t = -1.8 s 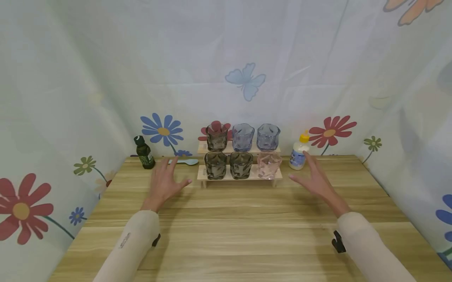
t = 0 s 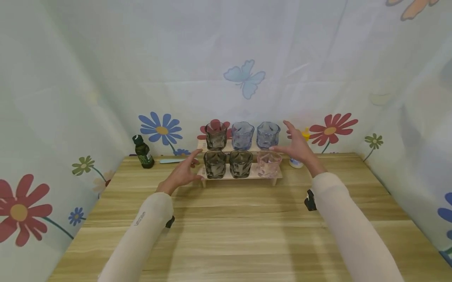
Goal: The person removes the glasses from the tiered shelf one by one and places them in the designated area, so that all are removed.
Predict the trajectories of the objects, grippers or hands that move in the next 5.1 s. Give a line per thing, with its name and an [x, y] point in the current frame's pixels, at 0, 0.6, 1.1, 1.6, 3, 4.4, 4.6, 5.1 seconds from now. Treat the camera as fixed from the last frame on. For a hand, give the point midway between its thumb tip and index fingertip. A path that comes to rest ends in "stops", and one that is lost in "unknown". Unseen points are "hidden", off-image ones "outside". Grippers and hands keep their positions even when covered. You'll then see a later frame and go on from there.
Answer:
blue faceted glass: [268, 135] [267, 135] [267, 135] [267, 135] [277, 129] [303, 150] [303, 156] [305, 166]
right hand: [272, 134] [259, 131] unknown

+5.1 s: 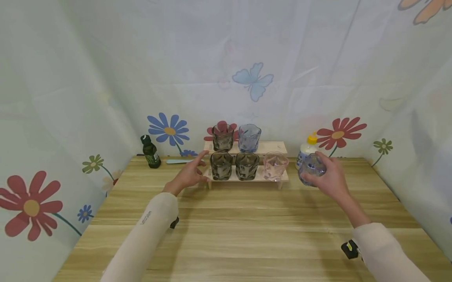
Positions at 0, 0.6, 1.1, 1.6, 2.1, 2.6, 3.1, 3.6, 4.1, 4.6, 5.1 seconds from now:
blue faceted glass: [311, 169] [310, 184] [303, 189] [302, 191] [301, 192] [301, 194] [308, 189] stops
right hand: [303, 163] [301, 174] [296, 181] [296, 185] [295, 187] [293, 184] [294, 167] [280, 150] [261, 140] [249, 136] [243, 135]

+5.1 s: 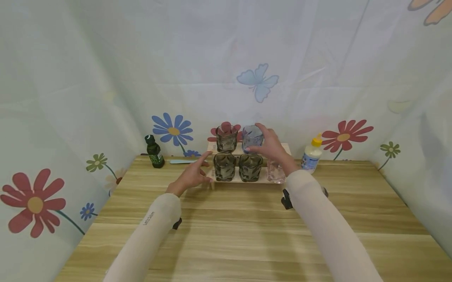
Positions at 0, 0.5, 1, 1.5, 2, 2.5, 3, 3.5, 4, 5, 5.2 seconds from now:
blue faceted glass: [253, 139] [252, 139] [252, 139] [252, 139] [254, 138] [259, 135] [269, 136] [284, 141] [302, 149] [333, 163] [337, 168]
right hand: [247, 136] [243, 135] [243, 134] [244, 134] [247, 132] [251, 129] [260, 130] [276, 135] [294, 142] [322, 156] [329, 160]

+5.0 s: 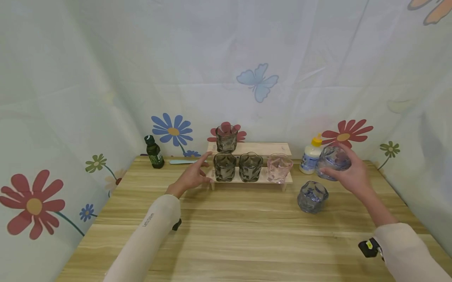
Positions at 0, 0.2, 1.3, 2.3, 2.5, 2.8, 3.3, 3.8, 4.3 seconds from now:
blue faceted glass: [333, 163] [338, 168] [343, 188] [342, 195] stops
right hand: [322, 155] [329, 160] [333, 181] [331, 188] [331, 189] [332, 189] [332, 188] [333, 169] [302, 150]

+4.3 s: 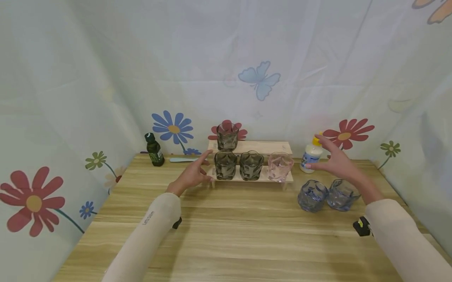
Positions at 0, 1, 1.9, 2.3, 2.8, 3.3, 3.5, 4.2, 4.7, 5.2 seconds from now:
right hand: [304, 149] [254, 132] [229, 132] [222, 132] [218, 134] [216, 133] [217, 133] [217, 133] [219, 132] [225, 129]

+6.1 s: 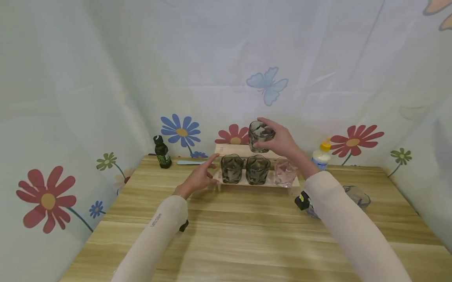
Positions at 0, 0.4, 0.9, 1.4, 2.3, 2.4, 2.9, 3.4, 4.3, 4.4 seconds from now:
smoky gray faceted glass: [261, 136] [277, 140] [298, 145] [319, 151] [356, 165] [359, 166] [373, 173] [382, 180] [384, 197] [383, 198]
right hand: [251, 132] [266, 135] [287, 139] [307, 145] [344, 156] [348, 157] [363, 164] [372, 169] [372, 188] [371, 189]

